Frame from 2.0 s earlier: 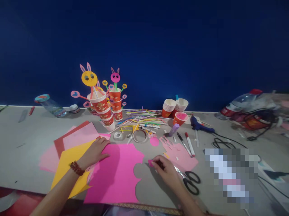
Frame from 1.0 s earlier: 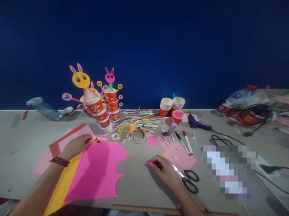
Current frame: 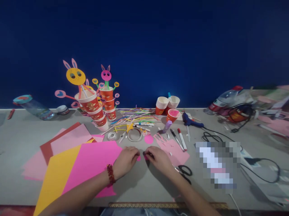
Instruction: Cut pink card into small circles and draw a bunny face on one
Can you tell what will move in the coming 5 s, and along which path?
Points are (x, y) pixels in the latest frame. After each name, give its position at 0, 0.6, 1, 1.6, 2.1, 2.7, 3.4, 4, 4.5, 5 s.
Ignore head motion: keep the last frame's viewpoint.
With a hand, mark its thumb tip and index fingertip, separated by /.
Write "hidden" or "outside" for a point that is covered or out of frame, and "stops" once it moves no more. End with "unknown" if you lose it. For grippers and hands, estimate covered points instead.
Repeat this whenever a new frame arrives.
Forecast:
white marker with blue tip: (144, 124) (144, 124) (144, 124) (144, 124) (144, 124) (143, 122) (159, 157) (226, 150) (163, 155) (165, 156)
white marker cap: hidden hidden hidden hidden hidden (136, 121) (143, 162) (136, 153) (131, 147) (131, 145)
left hand: (137, 155)/(139, 158) (139, 159)/(141, 157) (139, 159)/(140, 158) (137, 156)/(134, 160) (135, 141)/(137, 143) (131, 137)/(134, 129) (145, 164)/(141, 163) (124, 158)/(120, 171) (131, 149)/(131, 152) (130, 148)/(132, 145)
right hand: (149, 155)/(146, 156) (148, 158)/(145, 156) (148, 158)/(145, 157) (179, 142)/(177, 144) (151, 129)/(149, 129) (147, 127)/(147, 126) (147, 151)/(148, 160) (185, 150)/(180, 155) (153, 151)/(151, 151) (154, 152)/(155, 156)

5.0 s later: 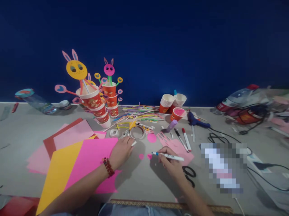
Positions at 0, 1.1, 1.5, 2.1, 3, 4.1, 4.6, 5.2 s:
white marker with blue tip: (169, 157) (154, 157) stops
left hand: (133, 146)/(134, 143) (136, 165)/(142, 159) stops
right hand: (158, 153)/(158, 156) (147, 155)/(147, 159) (147, 155)/(147, 159) (147, 155)/(147, 158) (148, 155)/(149, 158) (147, 155)/(147, 159) stops

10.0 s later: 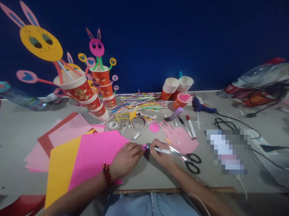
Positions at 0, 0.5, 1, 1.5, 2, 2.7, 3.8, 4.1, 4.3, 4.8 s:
white marker with blue tip: (159, 150) (161, 150) (173, 146) (170, 149) (167, 149) stops
left hand: (139, 156)/(146, 151) (139, 157)/(146, 151) (138, 157)/(145, 152) (149, 156)/(154, 151) stops
right hand: (153, 148)/(153, 151) (154, 147)/(154, 151) (163, 143)/(163, 144) (162, 147)/(162, 149) (160, 147)/(160, 151) (159, 146)/(159, 150) (161, 146)/(162, 151) stops

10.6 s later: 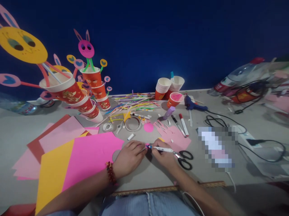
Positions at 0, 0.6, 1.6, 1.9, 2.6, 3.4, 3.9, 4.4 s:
white marker with blue tip: (161, 149) (163, 149) (164, 148) (168, 148) (159, 152) (152, 154) stops
left hand: (145, 156)/(148, 151) (144, 155)/(148, 150) (143, 155)/(148, 150) (143, 155)/(148, 151) (135, 157)/(139, 152) stops
right hand: (154, 147)/(155, 152) (156, 146)/(157, 152) (157, 145)/(157, 150) (159, 143)/(158, 146) (150, 148)/(152, 152) (144, 151)/(145, 155) stops

